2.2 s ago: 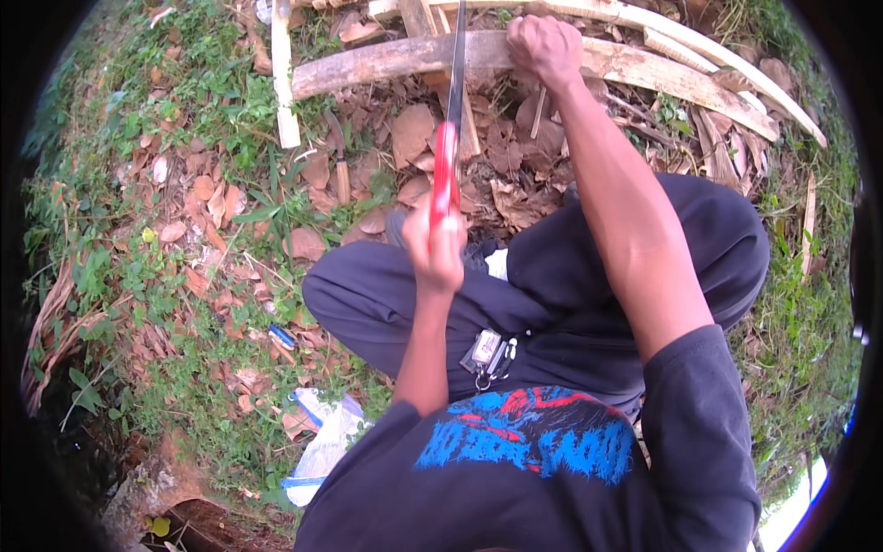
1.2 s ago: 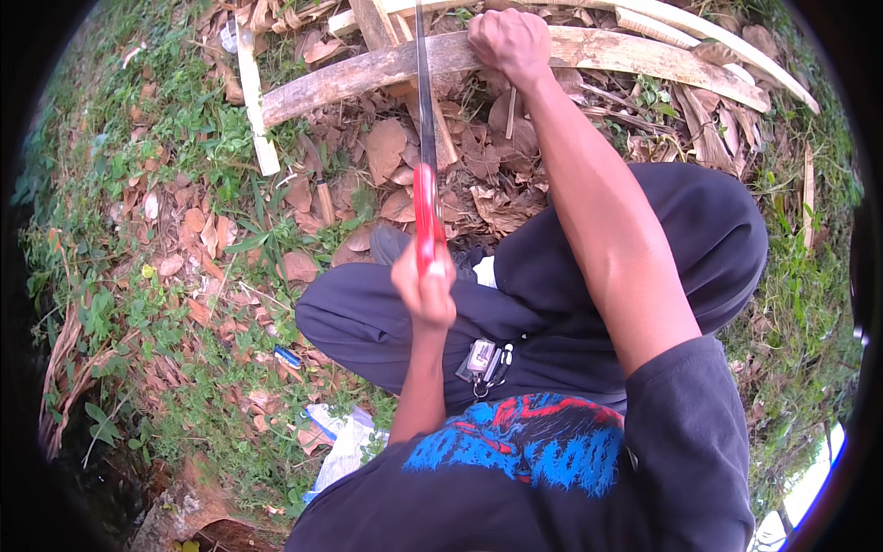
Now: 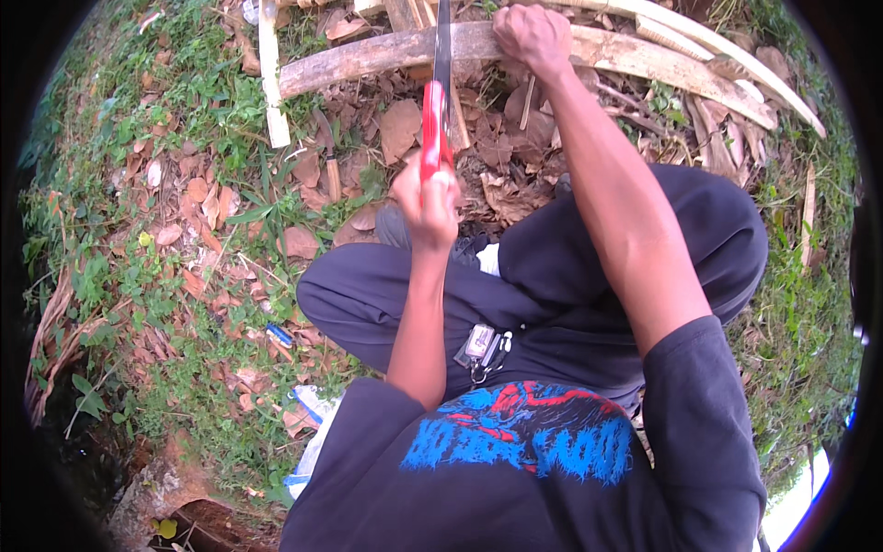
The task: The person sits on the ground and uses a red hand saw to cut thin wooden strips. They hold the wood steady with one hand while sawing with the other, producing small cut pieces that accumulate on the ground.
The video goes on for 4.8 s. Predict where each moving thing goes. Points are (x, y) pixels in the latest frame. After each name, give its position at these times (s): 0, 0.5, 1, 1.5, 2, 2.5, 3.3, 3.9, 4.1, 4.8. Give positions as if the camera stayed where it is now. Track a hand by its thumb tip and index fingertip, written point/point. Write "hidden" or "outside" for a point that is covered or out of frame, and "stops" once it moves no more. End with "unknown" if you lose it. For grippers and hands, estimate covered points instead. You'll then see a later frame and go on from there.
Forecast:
red-handled hand saw: (439, 83) (435, 164) (440, 108) (433, 140) (440, 186) (444, 91) (442, 163) (458, 191) (456, 121) (447, 170)
long wooden plank with bark on one side: (521, 41) (522, 45) (526, 38) (523, 44) (529, 46) (527, 42) (530, 42) (527, 43) (530, 39) (541, 43)
left hand: (438, 202)/(451, 204) (437, 238)/(451, 223) (444, 220)/(450, 227) (426, 250)/(436, 229) (435, 278)/(448, 256) (443, 208)/(451, 197) (450, 235)/(446, 215) (458, 283)/(469, 276) (459, 238)/(450, 224) (466, 182)/(473, 177)
right hand: (508, 29)/(510, 42) (509, 22)/(517, 38) (512, 16)/(526, 37) (508, 21)/(515, 44) (504, 22)/(504, 41) (488, 35)/(502, 45) (508, 24)/(513, 37) (506, 25)/(510, 34) (502, 32)/(515, 41) (515, 18)/(520, 36)

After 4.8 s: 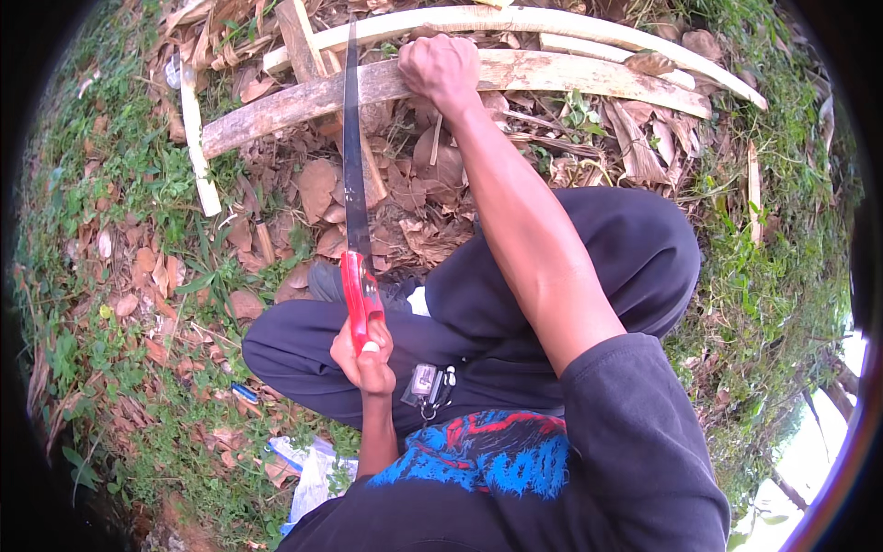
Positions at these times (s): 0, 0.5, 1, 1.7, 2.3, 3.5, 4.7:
red-handled hand saw: (357, 232) (351, 175) (351, 188) (346, 137) (345, 134) (348, 194) (338, 135)
long wooden plank with bark on one side: (444, 73) (433, 74) (423, 73) (423, 58) (440, 59) (432, 72) (428, 67)
left hand: (377, 241)/(384, 234) (370, 271)/(365, 255) (381, 292)/(385, 293) (364, 189)/(376, 189) (383, 195)/(382, 177) (356, 303)/(380, 298) (348, 229)/(370, 228)
right hand: (415, 52)/(423, 69) (407, 62)/(412, 76) (406, 47)/(404, 43) (419, 34)/(431, 48) (415, 39)/(434, 38) (406, 55)/(412, 67) (395, 33)/(413, 50)

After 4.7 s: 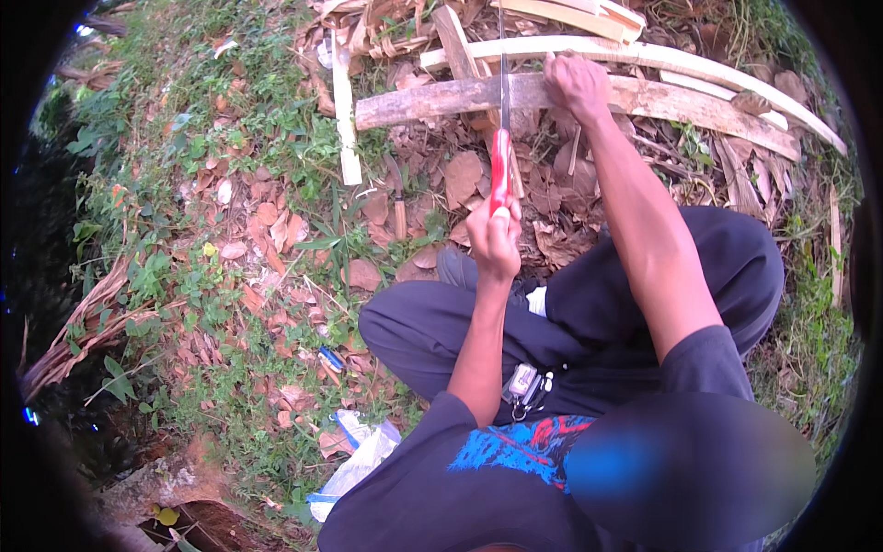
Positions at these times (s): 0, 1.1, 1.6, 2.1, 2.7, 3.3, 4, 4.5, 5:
red-handled hand saw: (504, 130) (502, 204) (497, 133) (508, 155) (500, 149) (498, 212) (504, 133) (504, 212) (509, 149)
left hand: (500, 209)/(517, 214) (480, 254)/(503, 258) (484, 222)/(495, 214) (505, 268)/(513, 247) (491, 260)/(497, 246) (471, 317)/(501, 312) (511, 217)/(504, 208) (496, 284)/(511, 292) (502, 238)/(515, 247)
right hand: (547, 58)/(560, 75) (555, 68)/(562, 95) (546, 65)/(557, 96) (558, 61)/(565, 90) (553, 62)/(562, 94) (557, 64)/(568, 95) (551, 64)/(565, 91) (559, 63)/(569, 77) (557, 70)/(567, 80)

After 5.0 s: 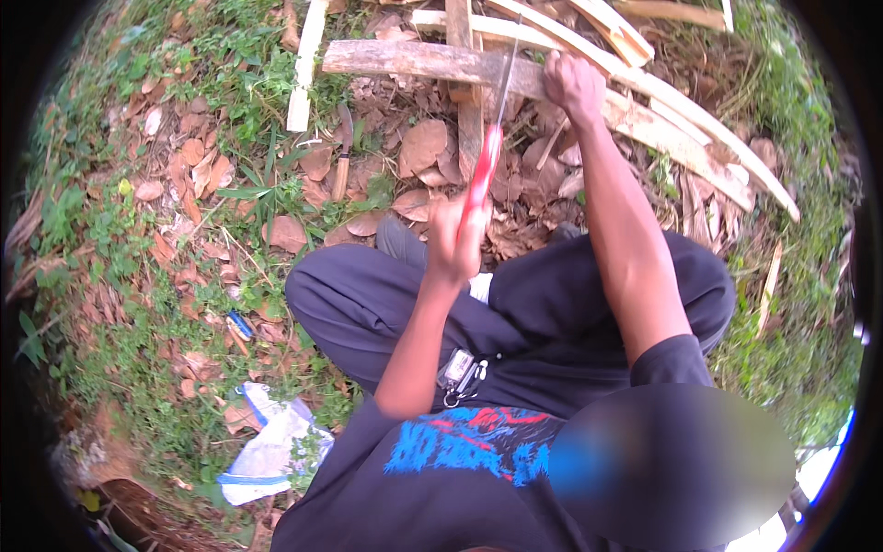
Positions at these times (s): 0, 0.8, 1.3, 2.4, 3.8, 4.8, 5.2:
red-handled hand saw: (495, 126) (468, 195) (491, 116) (488, 125) (289, 189) (469, 137) (476, 140)
long wooden plank with bark on one side: (563, 87) (556, 85) (557, 84) (560, 88) (570, 63) (565, 94) (563, 94)
left hand: (469, 217)/(476, 229) (444, 290)/(467, 260) (476, 224)/(479, 244) (478, 210)/(482, 218) (316, 301)/(335, 289) (440, 247)/(460, 242) (448, 245)/(465, 244)

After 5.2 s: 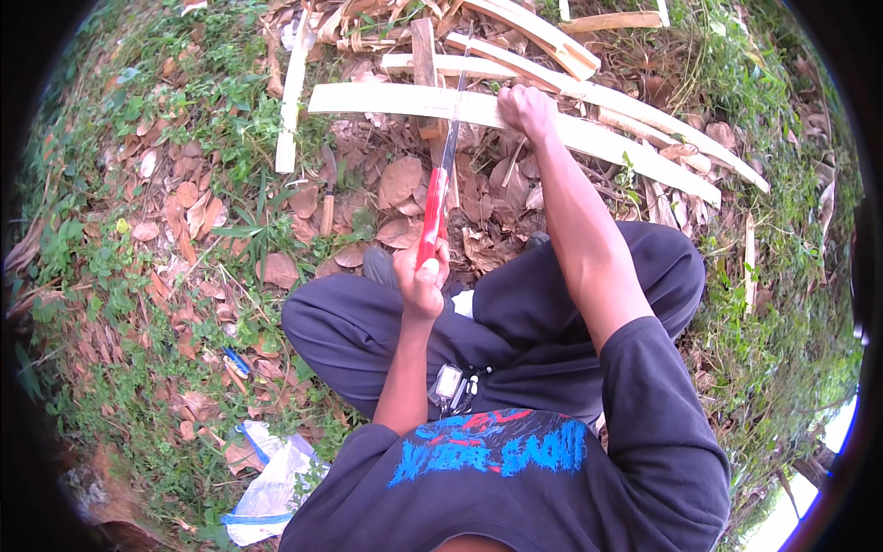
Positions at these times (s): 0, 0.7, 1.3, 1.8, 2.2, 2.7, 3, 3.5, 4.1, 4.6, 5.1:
red-handled hand saw: (446, 163) (462, 177) (464, 137) (455, 156) (458, 135) (451, 213) (449, 216) (456, 171) (459, 141) (453, 241) (210, 288)
left hand: (429, 258)/(445, 257) (454, 271)/(463, 276) (458, 231)/(466, 246) (448, 256)/(454, 252) (446, 210)/(461, 216) (431, 302)/(449, 311) (426, 312)/(445, 320) (442, 252)/(456, 261) (447, 236)/(447, 231) (437, 340)/(451, 352) (247, 374)/(265, 359)
right hand: (508, 95)/(515, 102) (509, 92)/(516, 102) (502, 92)/(510, 103) (502, 90)/(504, 105) (501, 89)/(505, 105) (503, 91)/(508, 105) (505, 86)/(507, 104) (506, 98)/(508, 99) (501, 82)/(504, 106) (503, 82)/(508, 107) (494, 115)/(511, 89)

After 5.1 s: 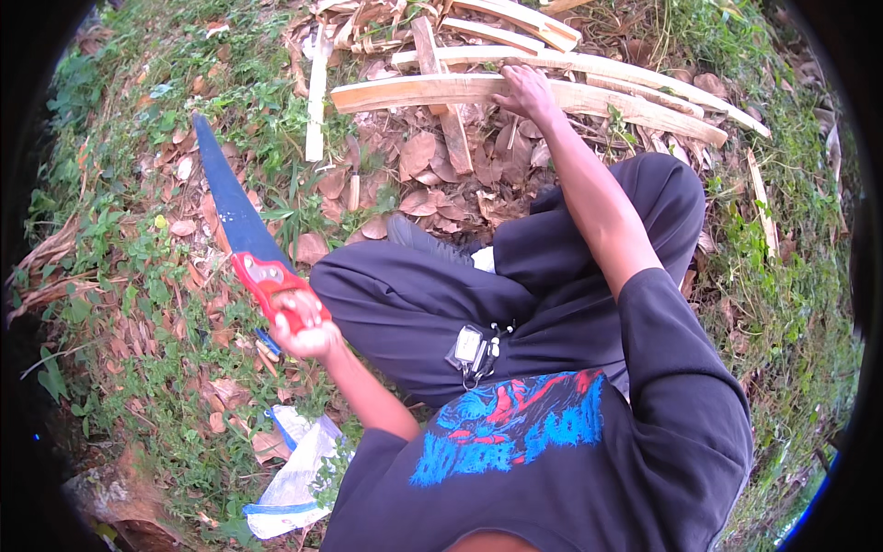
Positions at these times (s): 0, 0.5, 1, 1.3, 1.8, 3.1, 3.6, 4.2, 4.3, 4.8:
red-handled hand saw: (246, 237) (267, 239) (266, 231) (268, 228) (393, 154) (442, 143) (438, 188) (459, 135) (449, 141) (437, 151)
long wooden plank with bark on one side: (528, 92) (531, 124) (519, 88) (518, 91) (522, 96) (524, 96) (522, 96) (522, 90) (513, 91) (511, 93)
left hand: (273, 318)/(292, 306) (277, 303)/(296, 288) (281, 296)/(299, 283) (283, 290)/(299, 279) (381, 245)/(396, 226) (420, 219)/(436, 216) (414, 268)/(436, 273) (425, 181)/(443, 194) (416, 191)/(434, 197) (408, 215)/(420, 208)
right hand: (493, 95)/(504, 70) (510, 142)/(504, 106) (502, 111)/(494, 68) (490, 108)/(493, 72) (503, 75)/(513, 85) (501, 74)/(512, 87) (502, 74)/(510, 88) (503, 77)/(503, 91) (491, 81)/(491, 95) (495, 69)/(499, 90)

